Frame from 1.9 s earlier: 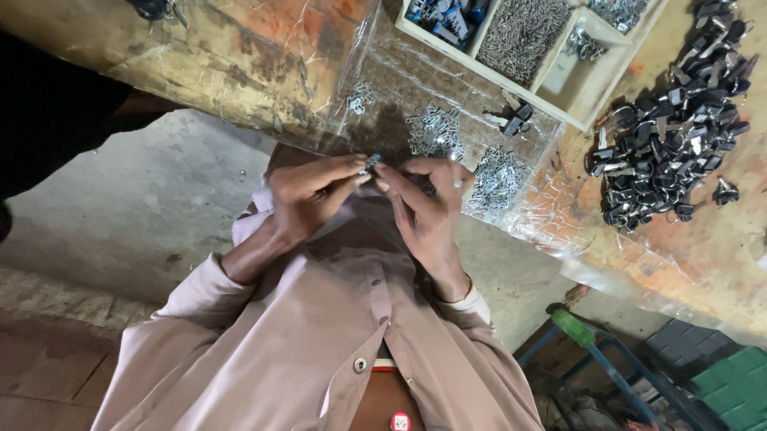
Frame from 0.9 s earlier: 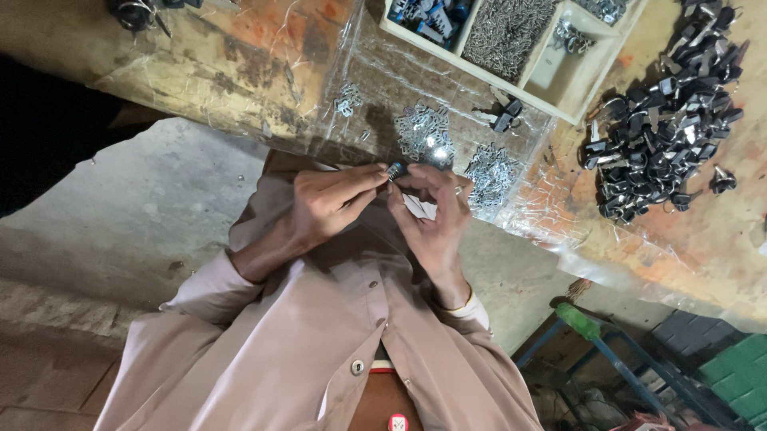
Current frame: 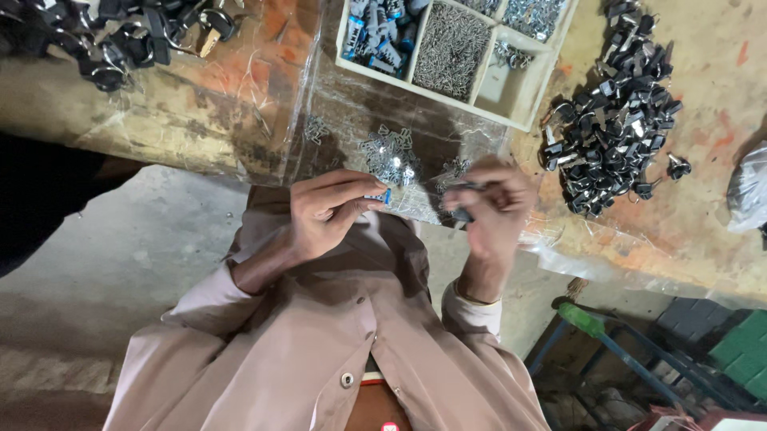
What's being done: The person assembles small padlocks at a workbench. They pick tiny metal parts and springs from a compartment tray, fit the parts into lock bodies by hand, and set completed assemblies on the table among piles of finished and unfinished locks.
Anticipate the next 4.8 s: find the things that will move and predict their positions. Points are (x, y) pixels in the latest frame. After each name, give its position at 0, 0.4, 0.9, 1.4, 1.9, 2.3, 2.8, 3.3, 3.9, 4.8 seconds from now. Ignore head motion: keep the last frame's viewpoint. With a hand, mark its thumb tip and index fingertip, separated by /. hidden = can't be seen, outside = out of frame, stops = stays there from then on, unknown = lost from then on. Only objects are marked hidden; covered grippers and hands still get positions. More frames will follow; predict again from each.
black-headed keys on a ring: hidden hidden hidden (565, 158) (556, 164) (465, 150) (455, 130) stops
blue-tipped metal lock cylinder: hidden hidden hidden hidden hidden hidden outside (448, 36) (449, 38) (446, 46)
left hand: (365, 192)/(380, 183) (376, 203)/(380, 190) (391, 213)/(385, 198) (384, 211)/(386, 194) (371, 14)/outside (370, 0)/outside (377, 0)/outside (442, 47)/(453, 17) (438, 53)/(441, 25) (437, 61)/(441, 34)
right hand: (460, 187)/(471, 176) (397, 207)/(401, 190) unknown

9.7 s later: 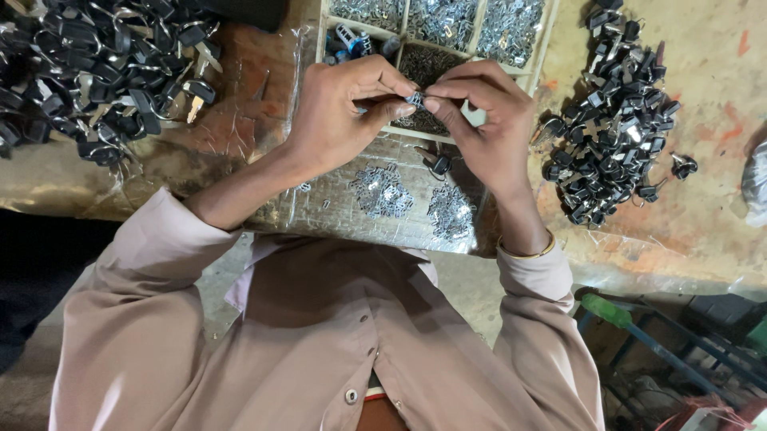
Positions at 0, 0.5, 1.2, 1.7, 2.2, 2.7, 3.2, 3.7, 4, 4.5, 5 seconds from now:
blue-tipped metal lock cylinder: (416, 101) (420, 100) (419, 96) (419, 96) (376, 186) (364, 244) (371, 240) (375, 240) (371, 240) (360, 238) (359, 236)
left hand: (408, 105)/(405, 89) (407, 105)/(403, 91) (408, 104)/(403, 89) (409, 104)/(402, 89) (363, 193)/(357, 183) (357, 254)/(355, 235) (364, 250)/(361, 234) (361, 252)/(363, 238) (362, 251)/(360, 239) (354, 249)/(349, 235) (354, 248)/(349, 234)
right hand: (431, 98)/(436, 86) (436, 96)/(431, 87) (445, 91)/(440, 70) (432, 180)/(443, 159) (394, 243)/(405, 224) (400, 255)/(401, 247) (399, 253)/(400, 247) (383, 249)/(395, 240) (381, 249)/(383, 238) (386, 255)/(388, 244) (382, 249)/(382, 242)

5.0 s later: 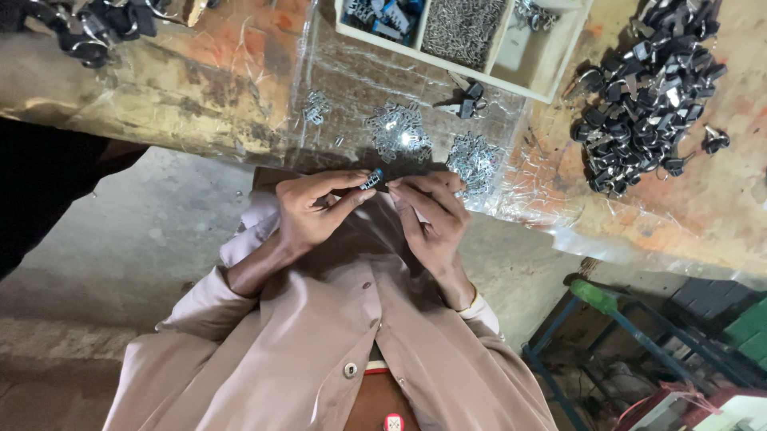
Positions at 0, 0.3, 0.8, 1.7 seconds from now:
blue-tipped metal lock cylinder: (372, 180) (373, 181) (318, 166) (383, 181)
left hand: (365, 192)/(361, 175) (363, 194)/(362, 178) (314, 180)/(306, 165) (370, 194)/(371, 177)
right hand: (396, 195)/(397, 185) (381, 193)/(396, 181) (346, 197)/(347, 170) (392, 192)/(412, 177)

